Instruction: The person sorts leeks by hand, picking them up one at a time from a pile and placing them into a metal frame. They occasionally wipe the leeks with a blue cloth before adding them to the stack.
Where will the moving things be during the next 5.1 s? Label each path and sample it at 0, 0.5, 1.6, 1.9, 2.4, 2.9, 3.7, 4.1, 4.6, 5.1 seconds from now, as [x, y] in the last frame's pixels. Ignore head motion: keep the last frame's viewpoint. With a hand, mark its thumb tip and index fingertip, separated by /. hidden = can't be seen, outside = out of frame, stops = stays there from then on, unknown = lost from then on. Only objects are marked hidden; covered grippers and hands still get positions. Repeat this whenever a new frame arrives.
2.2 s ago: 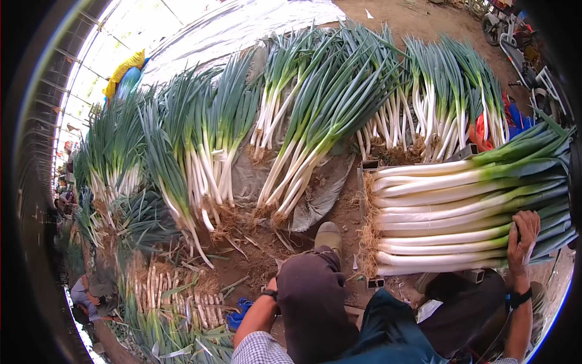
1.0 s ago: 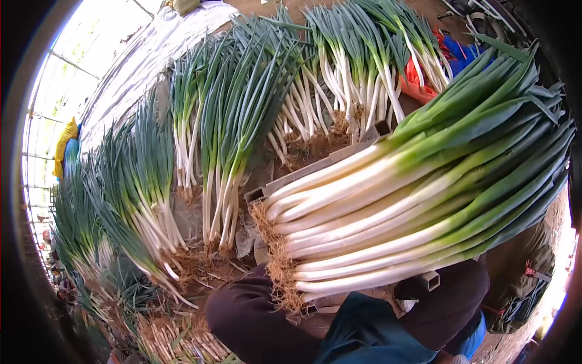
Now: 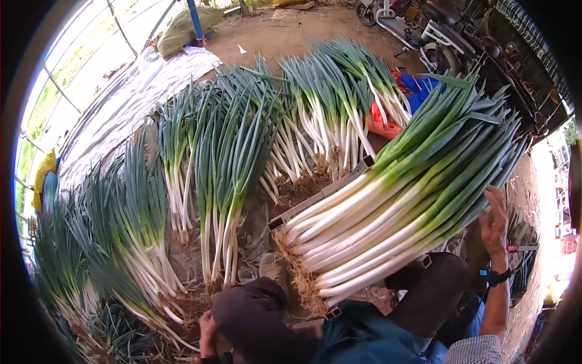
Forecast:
thick leek with broad leaves: hidden hidden hidden hidden [137, 256] [133, 270] [118, 324] [435, 288] [445, 198] [419, 201]
left hand: [216, 311]/[219, 309] [245, 189]/[242, 186] [230, 336]/[230, 334] [198, 315]/[198, 313] [173, 287]/[166, 291] [180, 314]/[178, 310] outside outside/[333, 351] [353, 258]/[348, 243] [343, 254]/[341, 239]
right hand: [483, 211]/[487, 195] [457, 200]/[458, 179] [471, 195]/[468, 181] [453, 198]/[449, 188] [423, 217]/[424, 208] [410, 243]/[410, 236] [376, 323]/[367, 315] [495, 208]/[474, 198] [482, 179]/[469, 179] [443, 195]/[435, 176]

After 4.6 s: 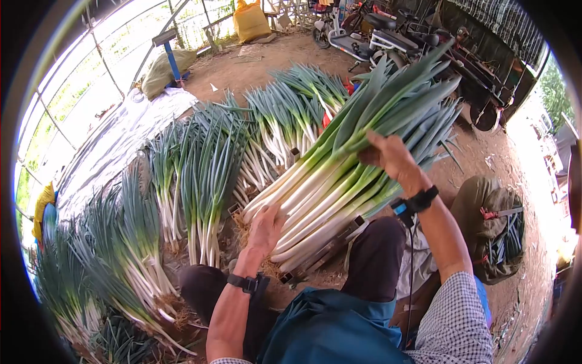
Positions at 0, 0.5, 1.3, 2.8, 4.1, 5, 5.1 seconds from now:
thick leek with broad leaves: [344, 157] [330, 168] [305, 160] [318, 142] [331, 156] [313, 150] [310, 154]
left hand: [284, 218]/[279, 207] [281, 220]/[277, 208] [270, 196]/[261, 184] [274, 189]/[267, 186] [271, 197]/[265, 188] [274, 191]/[267, 189] [273, 192]/[267, 191]
right hand: [370, 133]/[365, 139] [348, 158]/[334, 145] [332, 139]/[317, 135] [304, 126]/[312, 122] [339, 119]/[353, 122] [317, 133]/[321, 129] [321, 133]/[324, 130]

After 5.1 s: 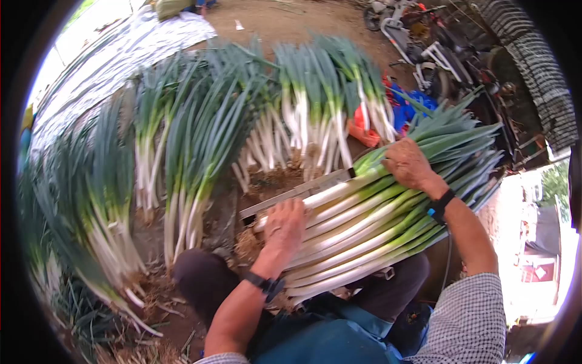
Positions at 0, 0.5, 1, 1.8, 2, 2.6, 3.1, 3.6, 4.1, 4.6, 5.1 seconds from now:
long slender leek: [100, 291] [100, 291] [100, 291] [110, 291] [107, 289] [73, 278] [176, 192] stops
white-stalked leek with green leaves: hidden hidden hidden hidden hidden hidden hidden hidden hidden [86, 255] [91, 238]
left hand: [308, 213]/[300, 209] [282, 237]/[274, 224] [162, 322]/[165, 322] [148, 318]/[148, 320] [144, 318]/[144, 317] [120, 339]/[113, 325] [163, 245]/[160, 239] [141, 285]/[135, 284] [131, 288]/[137, 291] [118, 296]/[120, 296] [111, 274]/[106, 275]
right hand: [388, 163]/[393, 161] [377, 172]/[376, 159] [379, 203]/[379, 192] [311, 242]/[313, 237] [304, 253]/[308, 247] [350, 283]/[353, 279] [391, 270]/[392, 264] [376, 255]/[376, 246] [338, 265]/[340, 259] [297, 259]/[301, 255] [304, 255]/[309, 250]

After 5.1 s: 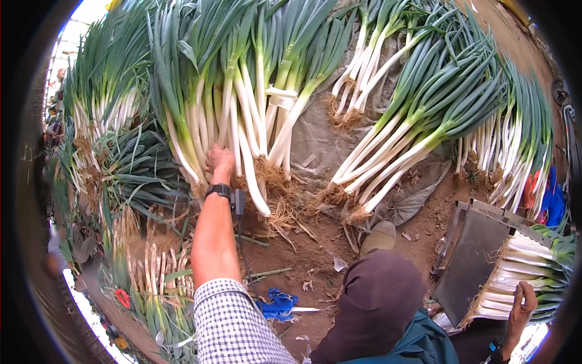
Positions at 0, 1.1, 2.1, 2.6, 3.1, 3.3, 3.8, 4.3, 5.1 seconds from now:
white-stalked leek with green leaves: [226, 91] [373, 105] [422, 149] [422, 149] [422, 149] [422, 149] [422, 149] hidden hidden
stout leek with bushy roots: hidden hidden [238, 71] [246, 75] [273, 116] [288, 166] [425, 231] [492, 117] [417, 151]
left hand: [224, 150]/[213, 146] [354, 272]/[373, 238] [256, 151]/[253, 144] [272, 138]/[257, 135] [300, 215]/[305, 208] [321, 227]/[324, 220] [429, 282]/[426, 259] [473, 206]/[466, 200] [262, 188]/[260, 194]
right hand: [520, 289]/[521, 287] [510, 317]/[512, 314] [508, 299]/[510, 295] [506, 294]/[508, 289] [504, 298]/[507, 293] [503, 302]/[507, 297] [501, 313]/[507, 306] [503, 312]/[508, 305] [503, 301]/[506, 295]

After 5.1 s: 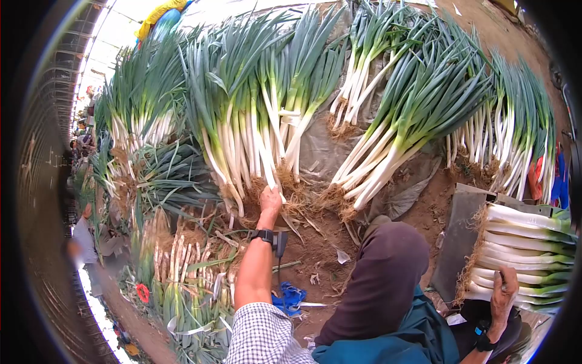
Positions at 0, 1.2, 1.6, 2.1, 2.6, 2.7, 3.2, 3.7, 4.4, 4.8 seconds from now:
straight leek with long leaves: [255, 127] [260, 117] [286, 174] [299, 163] [283, 186] [277, 219] [339, 286] [430, 295] [429, 291] [432, 296]
thin leek with dark leaves: hidden [267, 121] [291, 170] [302, 159] [300, 163] stops
left hand: [275, 184]/[273, 190] [276, 188]/[278, 199] [315, 243]/[320, 242] [336, 235]/[337, 233] [303, 243]/[311, 243] [292, 295]/[309, 286] outside/[316, 360] [355, 324]/[353, 308] [364, 305]/[376, 298] [365, 313]/[369, 309]
right hand: [500, 276]/[502, 269] [497, 277]/[500, 271] [495, 286]/[499, 279] [498, 296]/[503, 290] [522, 343]/[519, 336] unknown

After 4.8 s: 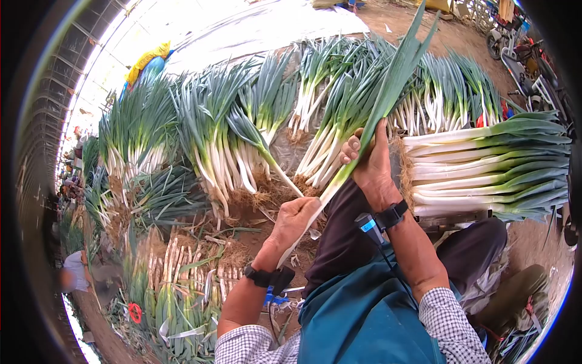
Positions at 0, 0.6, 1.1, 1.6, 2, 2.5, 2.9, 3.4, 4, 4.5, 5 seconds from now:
straight leek with long leaves: [350, 166] [362, 164] [357, 170] [354, 171] [398, 123] [426, 123] [523, 171] [521, 160] [500, 163] [498, 164] [498, 172]
left hand: [313, 199]/[319, 206] [326, 198]/[330, 199] [344, 185]/[346, 198] [348, 191]/[342, 197] [337, 204]/[337, 197] [341, 227]/[339, 210] [422, 208]/[427, 188] [462, 166]/[458, 158] [440, 171]/[438, 166] [497, 195]/[494, 178] [496, 198]/[499, 180]
right hand: [388, 120]/[360, 133] [399, 121]/[373, 133] [392, 129]/[363, 142] [397, 125]/[360, 137] [408, 107]/[385, 109] [444, 90]/[435, 96] unknown

